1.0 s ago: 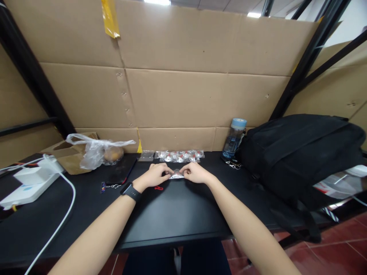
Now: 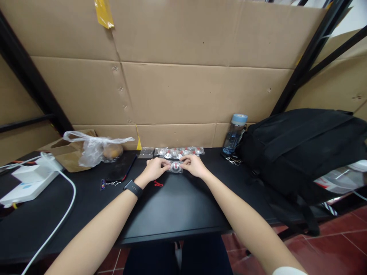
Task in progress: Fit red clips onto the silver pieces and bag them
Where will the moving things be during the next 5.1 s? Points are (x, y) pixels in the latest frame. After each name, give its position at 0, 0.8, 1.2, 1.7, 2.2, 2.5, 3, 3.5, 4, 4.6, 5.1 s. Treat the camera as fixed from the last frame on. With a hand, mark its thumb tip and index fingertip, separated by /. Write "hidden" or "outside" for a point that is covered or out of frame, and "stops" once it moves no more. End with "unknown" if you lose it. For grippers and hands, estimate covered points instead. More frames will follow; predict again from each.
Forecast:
small clear plastic bag: (175, 167) (173, 158) stops
round silver piece: hidden (199, 171) (197, 170) (182, 162) (176, 162) (177, 162) (175, 165) (177, 167) (175, 167) (178, 175) (178, 175)
round silver piece: hidden hidden hidden hidden hidden hidden hidden (200, 165) (200, 165) (198, 171) (198, 174)
small red clip: (157, 183) (157, 183) (160, 181) (172, 165) (173, 164) (174, 163) (173, 165) hidden hidden (178, 173) (178, 173)
small red clip: (160, 185) (160, 185) (160, 185) (160, 185) hidden hidden hidden hidden hidden (166, 174) (170, 164)
round silver piece: (176, 166) (173, 158) stops
left hand: (171, 166)/(171, 167) (156, 178)/(160, 173) (161, 181)/(160, 181) (172, 166)/(172, 165) (172, 164)/(174, 166) (172, 163)/(174, 164) (171, 164)/(173, 165) (173, 167)/(174, 169) (175, 170)/(176, 165) (165, 172)/(164, 175) (170, 165)/(170, 164)
right hand: (180, 166)/(179, 162) (191, 170)/(189, 161) (199, 175)/(194, 166) (182, 170)/(182, 157) (175, 169)/(177, 159) (176, 170)/(177, 162) (178, 165)/(175, 164) (180, 167)/(178, 168) (181, 166)/(179, 166) (199, 179)/(194, 168) (201, 179)/(195, 170)

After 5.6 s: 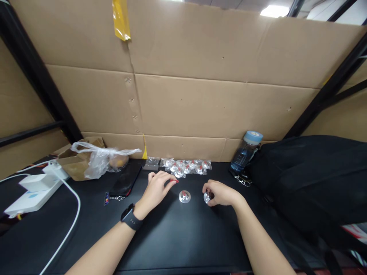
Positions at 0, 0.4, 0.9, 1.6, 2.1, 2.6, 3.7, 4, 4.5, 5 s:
round silver piece: (185, 196) (185, 196) (185, 196) (185, 196) (185, 196) (185, 196) (183, 196) (183, 193) (183, 182) (183, 186)
round silver piece: (207, 197) (207, 196) (206, 193) (183, 181) (184, 183) (183, 185) (176, 189) (175, 188) (181, 182) (181, 186)
left hand: (176, 181)/(176, 181) (174, 179)/(174, 180) (174, 179)/(175, 179) (179, 182)/(181, 181) (180, 184)/(182, 184) (179, 185)/(183, 186) (176, 186)/(177, 188) (174, 184)/(174, 186) (179, 181)/(178, 181) (180, 184)/(181, 186)
right hand: (211, 206)/(204, 194) (212, 204)/(200, 193) (212, 200)/(200, 191) (182, 192)/(185, 175) (182, 194)/(188, 183) (184, 190)/(186, 187) (185, 196)/(182, 192) (186, 190)/(183, 193) (184, 185)/(184, 183) (185, 183)/(184, 177)

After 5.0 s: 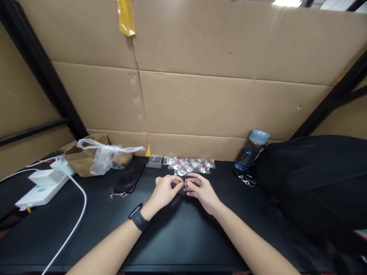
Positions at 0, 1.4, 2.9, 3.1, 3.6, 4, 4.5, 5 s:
small clear plastic bag: (155, 161) (170, 173) (188, 191) (189, 193) (190, 195) (188, 184) stops
round silver piece: (186, 185) (198, 175) (192, 190) hidden hidden hidden hidden hidden
round silver piece: (185, 185) (197, 174) (191, 190) hidden hidden hidden hidden hidden
small red clip: hidden (203, 177) hidden hidden hidden hidden hidden (191, 185)
left hand: (183, 183)/(184, 184) (172, 178)/(174, 179) (185, 212)/(196, 207) (182, 212)/(195, 209) (182, 199)/(185, 194) (179, 188)/(180, 188) (178, 188)/(183, 187) (181, 183)/(183, 185)
right hand: (189, 182)/(187, 175) (197, 182)/(197, 168) (194, 195)/(193, 190) (192, 190)/(191, 184) (197, 192)/(192, 189) (193, 186)/(194, 187) (196, 189)/(188, 186) (193, 182)/(191, 189)

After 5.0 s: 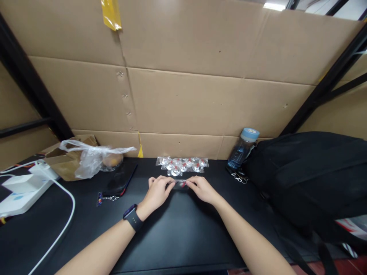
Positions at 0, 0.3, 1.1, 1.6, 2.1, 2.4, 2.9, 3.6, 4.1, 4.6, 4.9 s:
small clear plastic bag: (175, 172) (175, 172) (175, 172) (175, 172) (175, 172) (175, 172) (175, 172) (175, 172) (174, 183) (176, 196) (181, 182)
small clear plastic bag: (179, 184) (180, 185) (182, 186) (191, 173) stops
round silver piece: hidden (181, 184) (182, 185) (191, 173) stops
small red clip: (184, 184) (183, 184) (184, 184) (192, 172) (190, 172) (190, 172) hidden hidden hidden hidden hidden
round silver piece: (175, 172) (175, 172) (175, 172) (175, 172) (175, 172) (175, 172) (175, 172) (175, 172) (176, 181) (177, 191) (177, 198)
left hand: (174, 183)/(176, 185) (175, 181)/(176, 185) (177, 186)/(177, 186) (176, 197)/(182, 191) (173, 196)/(178, 191) (170, 177)/(160, 188) (172, 179)/(173, 184) (172, 182)/(176, 171) (172, 179)/(175, 178) (179, 183)/(180, 185) (177, 185)/(177, 173)
right hand: (186, 182)/(184, 188) (184, 185)/(183, 183) (186, 185)/(187, 184) (196, 173)/(196, 173) (200, 177)/(200, 176) (190, 179)/(202, 186) (184, 181)/(189, 189) (188, 179)/(192, 187) (188, 180)/(190, 187) (183, 185)/(181, 187) (187, 176)/(186, 180)

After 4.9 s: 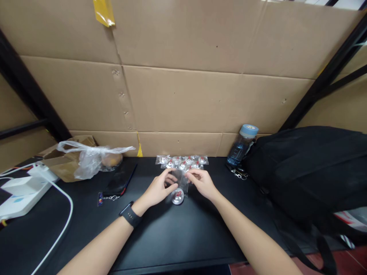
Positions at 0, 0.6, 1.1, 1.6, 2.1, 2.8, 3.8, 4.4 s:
small clear plastic bag: (181, 180) (180, 171) (149, 159) (145, 164) stops
round silver piece: (178, 196) (178, 196) (178, 196) (179, 195) (178, 183) (196, 176) (205, 188) (180, 185)
round silver piece: (177, 199) (177, 199) (175, 202) (174, 197) (179, 197) (179, 197) (180, 197) (178, 182)
small red clip: (179, 194) (179, 194) (178, 198) (179, 194) (175, 182) (167, 180) hidden hidden
left hand: (177, 183)/(177, 171) (178, 186)/(177, 173) (149, 169)/(154, 166) (164, 175)/(168, 172) (180, 185)/(178, 182) (162, 182)/(166, 180) (180, 201)/(182, 202) (180, 181)/(182, 181)
right hand: (187, 174)/(186, 177) (187, 175)/(191, 165) (183, 203)/(176, 188) (177, 206)/(175, 192) (180, 193)/(177, 176) (198, 184)/(192, 173) (202, 185)/(200, 179) (179, 194)/(178, 176)

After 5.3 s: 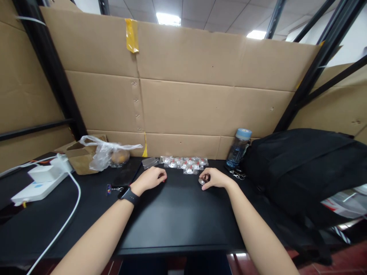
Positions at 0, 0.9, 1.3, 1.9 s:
small clear plastic bag: (190, 170) (187, 177) (190, 181) (193, 173)
round silver piece: (190, 170) (187, 175) (190, 177) (191, 178)
left hand: (166, 178)/(166, 180) (181, 186)/(186, 179) (180, 190)/(183, 189) (179, 190)/(182, 189)
right hand: (202, 190)/(200, 179) (191, 173)/(188, 174) (193, 171)/(192, 173) (198, 162)/(197, 164)

